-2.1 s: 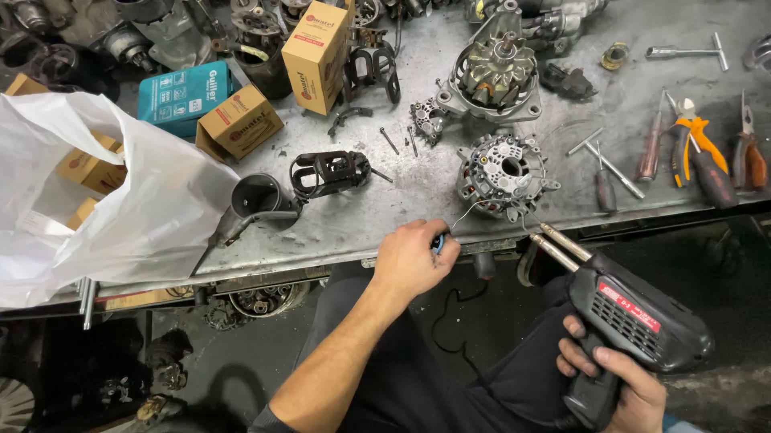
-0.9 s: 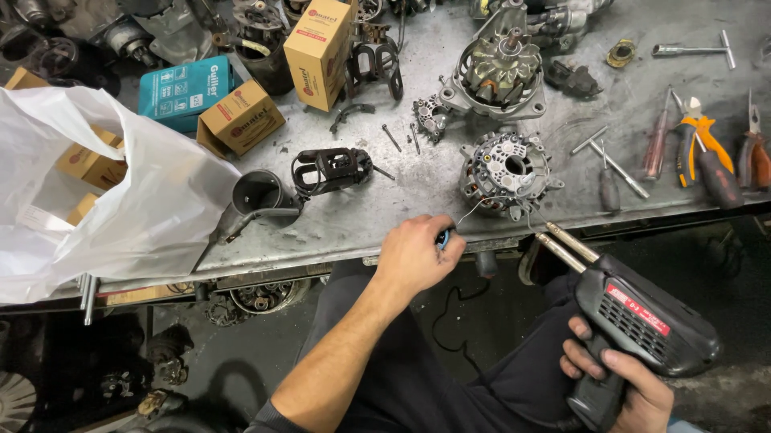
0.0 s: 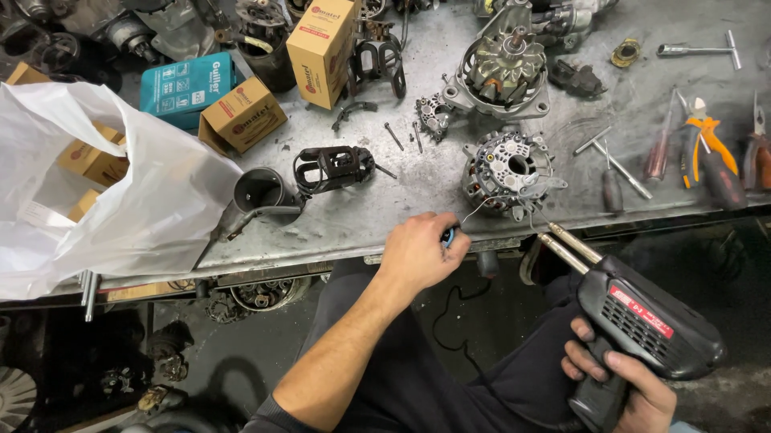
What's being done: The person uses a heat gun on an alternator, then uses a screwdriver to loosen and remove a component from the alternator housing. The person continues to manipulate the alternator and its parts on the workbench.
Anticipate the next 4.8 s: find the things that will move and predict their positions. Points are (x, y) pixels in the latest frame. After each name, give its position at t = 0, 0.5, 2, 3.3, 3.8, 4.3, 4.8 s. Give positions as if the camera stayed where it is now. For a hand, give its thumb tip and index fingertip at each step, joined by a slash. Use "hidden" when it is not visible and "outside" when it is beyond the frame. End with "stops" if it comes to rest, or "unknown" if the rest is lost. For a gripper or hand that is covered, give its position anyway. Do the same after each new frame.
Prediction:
black soldering gun: (638, 318) (639, 318) (651, 322) (666, 336) (688, 354) (694, 354) (697, 351)
blue spool of solder wire: (448, 237) (448, 238) (422, 227) (404, 198) stops
alternator rear housing with rectifier: (510, 171) (510, 171) (510, 171) (510, 171) (523, 182) stops
left hand: (462, 238)/(454, 228) (463, 240)/(454, 229) (417, 213)/(425, 208) (488, 232)/(477, 150) (508, 231)/(489, 135) (512, 241)/(483, 170) (499, 236)/(482, 167)
right hand: (616, 362)/(600, 307) (615, 360)/(599, 306) (631, 364)/(606, 309) (652, 378)/(632, 308) (677, 395)/(645, 330) (698, 357)/(633, 363) (703, 356)/(635, 360)

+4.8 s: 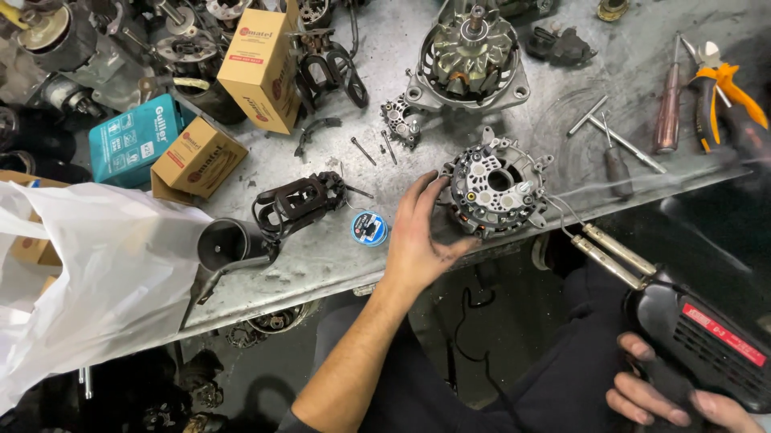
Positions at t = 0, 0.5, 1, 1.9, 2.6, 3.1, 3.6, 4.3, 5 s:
black soldering gun: (708, 340) (703, 334) (691, 316) (697, 322) (692, 321) (692, 321) (694, 324) (696, 330) (705, 326)
alternator rear housing with rectifier: (494, 188) (496, 183) (498, 186) (497, 185) (492, 188) (492, 187) (491, 184) (490, 179) (470, 169)
left hand: (475, 244)/(443, 177) (471, 243)/(457, 143) (503, 243)/(441, 175) (468, 238)/(459, 155) (469, 235)/(469, 204) (465, 234)/(492, 205) (464, 229)/(467, 176) (490, 236)/(434, 163) (450, 230)/(446, 198)
right hand: (717, 344)/(641, 358) (714, 337)/(644, 345) (697, 372)/(648, 302) (701, 376)/(650, 309) (694, 373)/(656, 304) (700, 378)/(649, 305) (703, 378)/(655, 303) (710, 378)/(649, 305) (715, 367)/(660, 297)

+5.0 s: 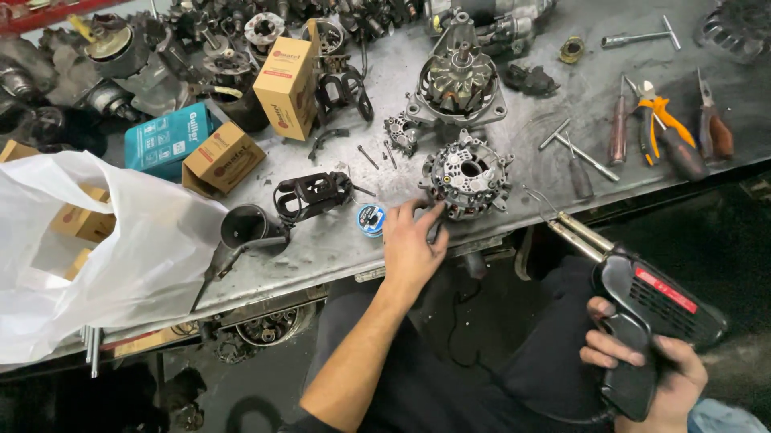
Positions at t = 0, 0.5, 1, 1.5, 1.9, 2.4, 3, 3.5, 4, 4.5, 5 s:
black soldering gun: (654, 298) (657, 300) (652, 300) (650, 294) (423, 258) (369, 224) (368, 214) (386, 208) stops
blue spool of solder wire: (371, 219) (371, 219) (371, 219) (358, 227) (304, 296) (297, 342) (332, 332) (286, 299) (322, 235) (353, 285) (353, 285)
alternator rear housing with rectifier: (466, 176) (466, 176) (466, 176) (466, 176) (466, 176) (466, 176) (466, 176) (466, 176) (466, 176) (466, 176) (514, 230)
left hand: (443, 232)/(441, 202) (434, 229)/(429, 209) (425, 257)/(416, 231) (375, 235)/(359, 207) (328, 300)/(303, 273) (324, 345)/(303, 317) (346, 343)/(332, 299) (313, 301)/(296, 270) (335, 255)/(342, 226) (383, 250)/(379, 223) (516, 278)/(483, 226)
right hand: (668, 342)/(623, 289) (673, 346)/(622, 298) (666, 341)/(621, 288) (659, 356)/(610, 326) (447, 282)/(442, 215) (397, 252)/(392, 195) (414, 256)/(403, 204) (473, 347)/(459, 294) (616, 337)/(626, 319) (737, 370)/(739, 351) (669, 280)/(659, 263)

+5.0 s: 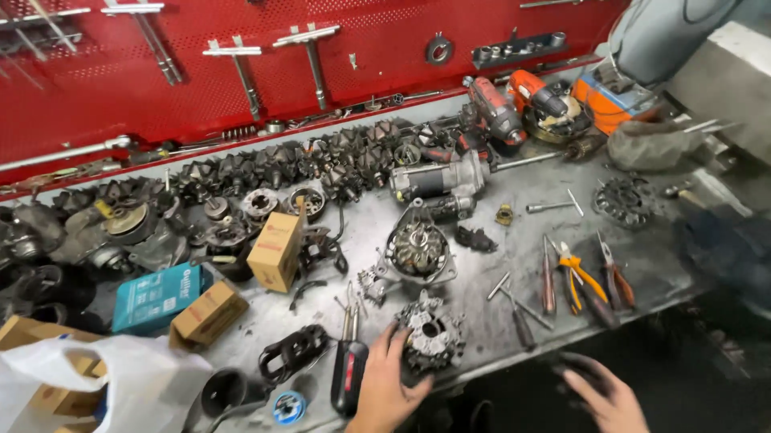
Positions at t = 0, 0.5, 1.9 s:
alternator rear housing with rectifier: (428, 334) (396, 334) (430, 294)
left hand: (429, 377)/(403, 329) (414, 371)/(350, 325) (418, 334)/(384, 293)
right hand: (573, 378)/(568, 360) (490, 227)/(504, 212) (448, 287)/(433, 279)

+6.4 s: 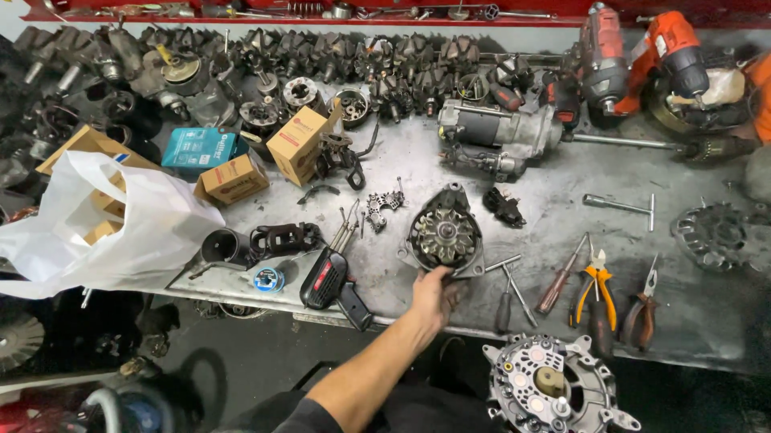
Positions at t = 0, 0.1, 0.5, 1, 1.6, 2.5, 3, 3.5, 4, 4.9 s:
alternator rear housing with rectifier: hidden hidden hidden (483, 363) (491, 343) (467, 279) (460, 280) stops
small yellowish round cap: hidden hidden hidden (463, 341) (466, 310) (460, 267) (460, 274) stops
left hand: (450, 270)/(444, 264) (451, 283)/(444, 274) (446, 334)/(457, 344) (475, 366)/(455, 327) (474, 328)/(464, 299) (462, 283)/(459, 257) (457, 290)/(463, 265) (421, 269)/(421, 241) (419, 255)/(423, 236) (421, 255)/(435, 241)

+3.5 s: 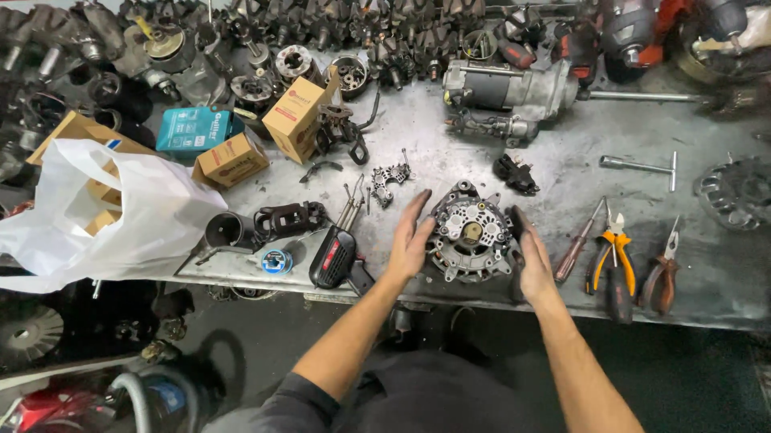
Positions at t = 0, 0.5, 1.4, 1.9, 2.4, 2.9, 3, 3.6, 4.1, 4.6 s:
alternator front housing with rotor: (464, 195) (464, 195) (469, 190) (475, 189) stops
left hand: (432, 227)/(431, 198) (429, 213)/(432, 193) (431, 213)/(445, 198) (440, 209)/(449, 200) (446, 204)/(452, 201) (442, 203)/(447, 204) (442, 205)/(447, 205) (438, 207)/(445, 202) (439, 208)/(447, 203) (440, 198)/(449, 196)
right hand: (522, 233)/(517, 208) (513, 241)/(512, 215) (511, 259)/(507, 222) (498, 186)/(482, 204) (509, 193)/(493, 211) (511, 181)/(503, 209) (516, 176)/(514, 209) (503, 176)/(508, 205) (512, 181)/(506, 210) (514, 176)/(506, 203)

